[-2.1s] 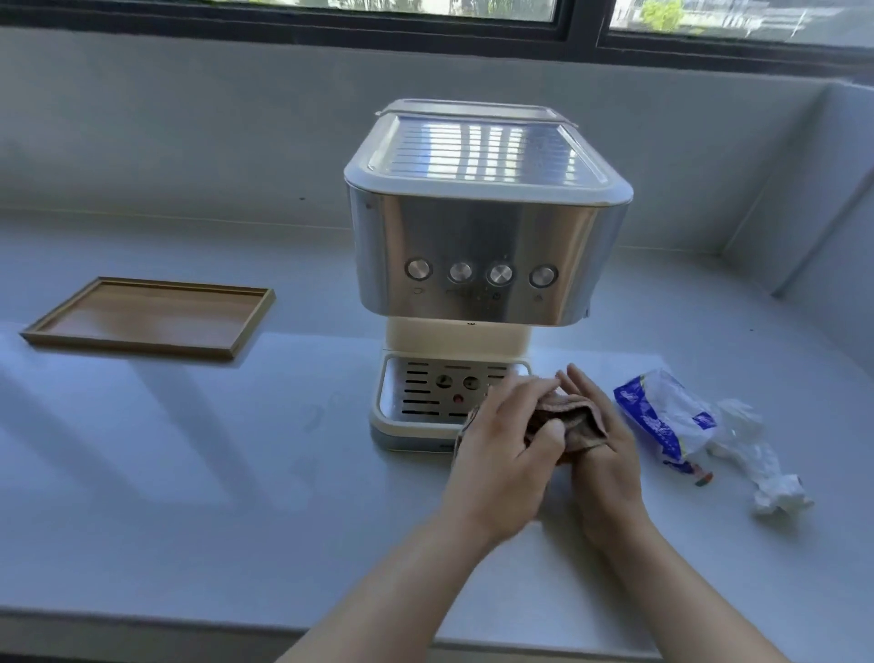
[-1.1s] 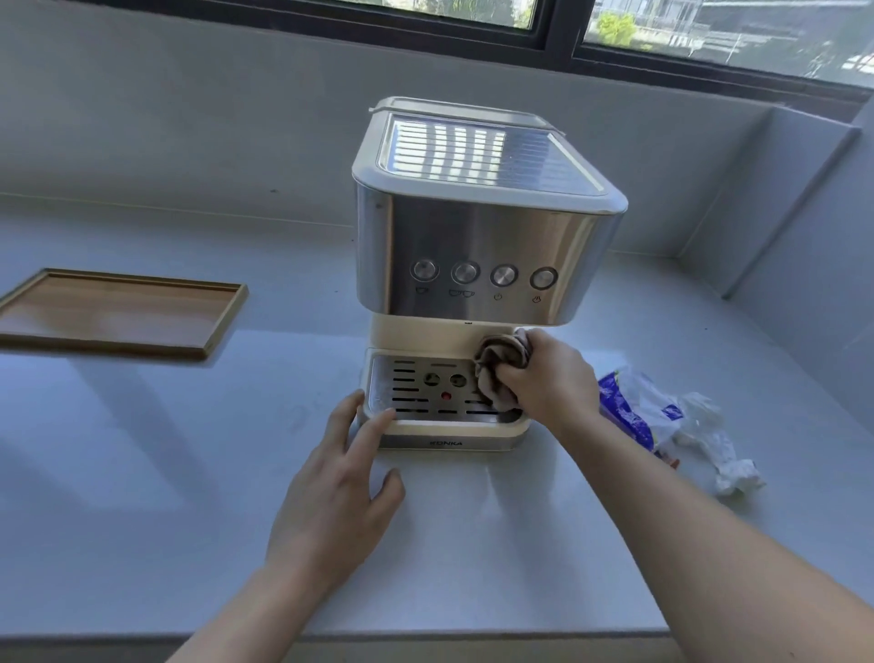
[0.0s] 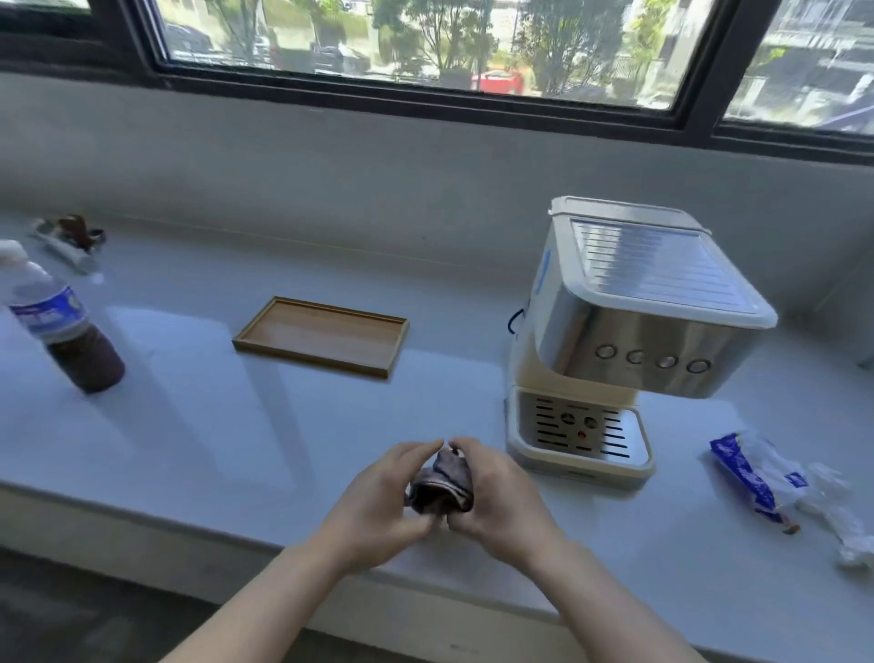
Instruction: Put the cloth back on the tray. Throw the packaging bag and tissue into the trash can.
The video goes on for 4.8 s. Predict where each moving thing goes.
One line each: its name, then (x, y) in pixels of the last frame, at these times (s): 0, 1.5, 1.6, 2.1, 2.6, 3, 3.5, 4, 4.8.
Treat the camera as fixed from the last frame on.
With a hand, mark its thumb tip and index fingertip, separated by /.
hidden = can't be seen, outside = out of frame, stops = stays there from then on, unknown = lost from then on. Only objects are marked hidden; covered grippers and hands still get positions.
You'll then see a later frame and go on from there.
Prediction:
brown-grey cloth: (441, 484) (328, 457) (328, 455) (335, 446) stops
blue and white packaging bag: (758, 474) (758, 474) (758, 474) (758, 474) (758, 474) (758, 474) (758, 474) (758, 466) (694, 441)
left hand: (435, 512)/(448, 445) (292, 436)/(305, 427) (291, 438)/(305, 427) (309, 425)/(324, 371) (398, 446)/(424, 384) (562, 530)/(588, 457) (815, 637)/(805, 553) (814, 512)/(786, 484) (713, 483)/(718, 471)
right hand: (448, 505)/(447, 449) (321, 464)/(333, 430) (318, 462)/(332, 428) (348, 425)/(357, 403) (457, 464)/(473, 423) (642, 564)/(652, 510) outside outside outside

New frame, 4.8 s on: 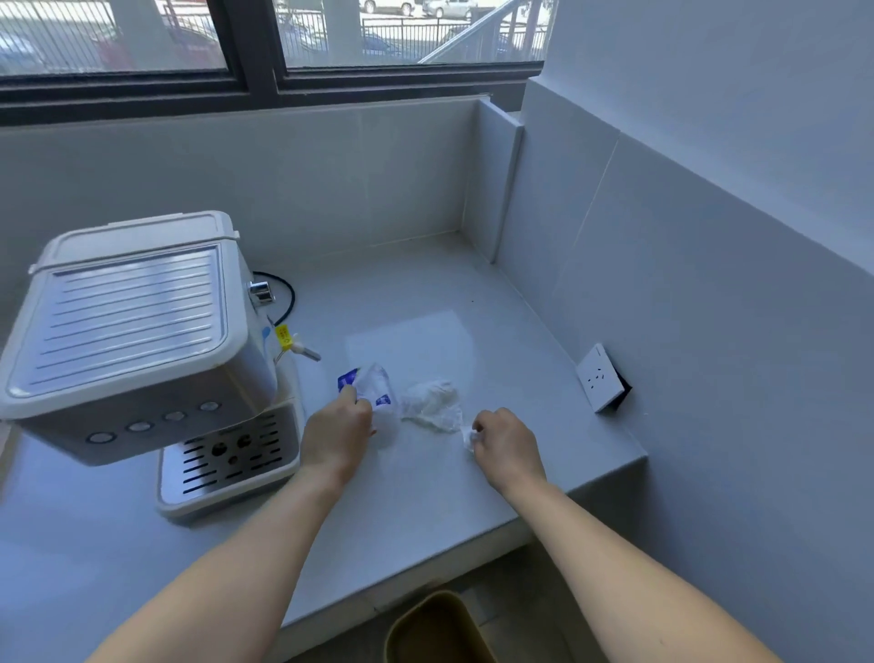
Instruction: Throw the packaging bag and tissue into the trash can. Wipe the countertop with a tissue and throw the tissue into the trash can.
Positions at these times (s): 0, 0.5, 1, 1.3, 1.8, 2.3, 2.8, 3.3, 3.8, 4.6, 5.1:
blue and white packaging bag: (369, 394) (385, 430) (450, 548) (454, 630) outside outside outside outside outside hidden hidden
small crumpled white tissue: (472, 437) (484, 470) (523, 578) (518, 637) outside outside hidden hidden hidden hidden hidden
left hand: (353, 445)/(347, 437) (389, 490)/(379, 491) (481, 656)/outside outside outside outside outside outside outside (405, 480)/(390, 466) (438, 439)/(415, 385)
right hand: (487, 433)/(484, 438) (505, 473)/(502, 475) (557, 589)/(550, 590) (546, 643)/(542, 647) outside outside outside outside/(483, 659) (513, 630)/(500, 585) (479, 454)/(463, 430) (454, 416)/(432, 377)

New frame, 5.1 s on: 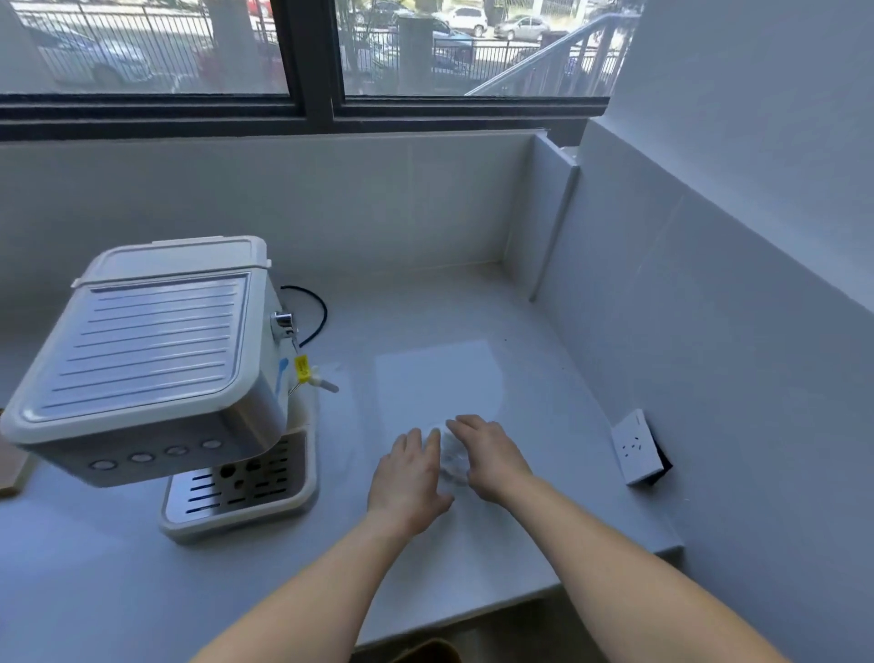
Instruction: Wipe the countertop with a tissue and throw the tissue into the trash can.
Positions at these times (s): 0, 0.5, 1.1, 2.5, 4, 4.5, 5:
large crumpled white tissue: (452, 454) (446, 449) (460, 464) (465, 461) (445, 449) (456, 561) outside
clear plastic lid: (424, 463) (418, 457) (421, 458) (399, 524) (388, 501) (391, 607) outside
left hand: (450, 490)/(434, 428) (424, 492)/(405, 443) (415, 504)/(395, 456) (405, 569)/(377, 516) (399, 533)/(363, 469) (397, 658)/(367, 566) outside
right hand: (470, 466)/(452, 420) (484, 453)/(477, 453) (501, 466)/(487, 463) (500, 472)/(475, 456) (463, 459)/(466, 458) (481, 586)/(483, 585) outside

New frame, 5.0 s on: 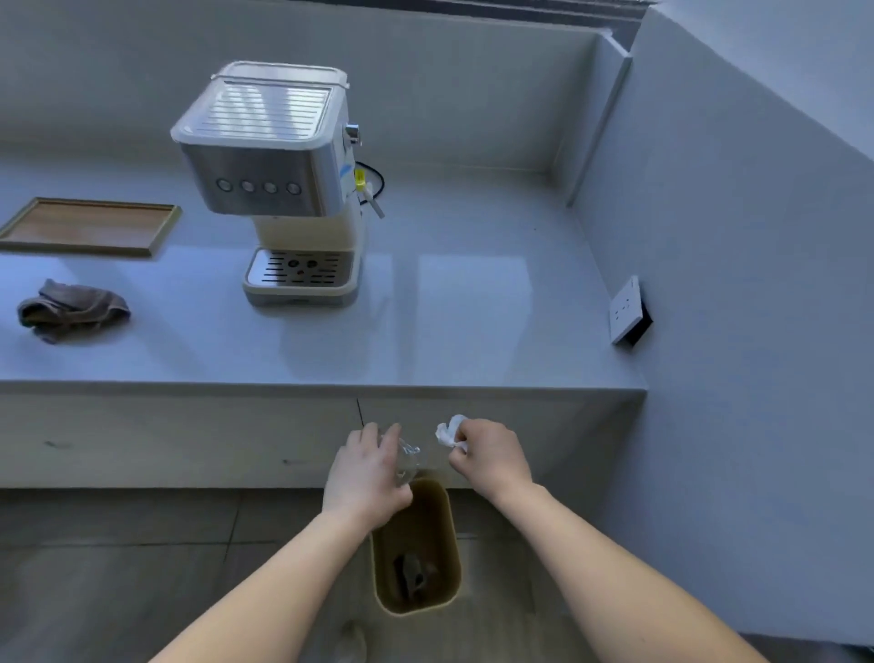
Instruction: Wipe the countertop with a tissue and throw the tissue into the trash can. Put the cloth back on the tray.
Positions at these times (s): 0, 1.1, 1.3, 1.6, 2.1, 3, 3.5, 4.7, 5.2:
brown-grey cloth: (72, 310) (72, 310) (72, 310) (72, 310) (72, 310) (72, 310) (72, 310) (83, 309) (53, 253)
large crumpled white tissue: (451, 433) (422, 538) (414, 544) (409, 534) (409, 534) hidden hidden hidden hidden
left hand: (410, 480)/(395, 420) (410, 552)/(400, 509) (404, 553)/(396, 511) (397, 542)/(391, 505) (389, 535)/(380, 495) (258, 469)/(224, 411) (33, 422)/(4, 367) (42, 318)/(72, 289) (25, 256)/(53, 235)
right hand: (466, 450)/(470, 456) (424, 543)/(425, 530) (429, 541)/(426, 542) (425, 535)/(422, 532) (419, 521)/(417, 515) (338, 445)/(345, 413) (132, 390)/(152, 356) (91, 307)/(83, 293) (40, 253)/(46, 235)

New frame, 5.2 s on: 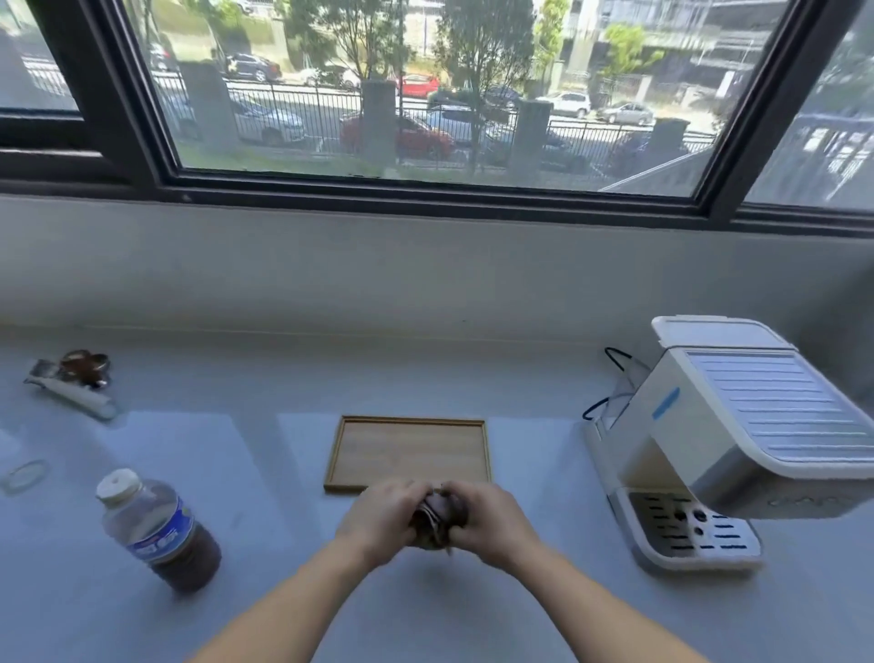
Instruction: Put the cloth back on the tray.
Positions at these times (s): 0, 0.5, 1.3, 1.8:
brown-grey cloth: (437, 517) (431, 451) (422, 452) (424, 450)
left hand: (413, 525)/(428, 490) (416, 456)/(425, 428) (415, 464)/(417, 434) (418, 455)/(417, 426)
right hand: (453, 533)/(442, 500) (448, 459)/(437, 436) (443, 458)/(431, 438) (440, 462)/(430, 438)

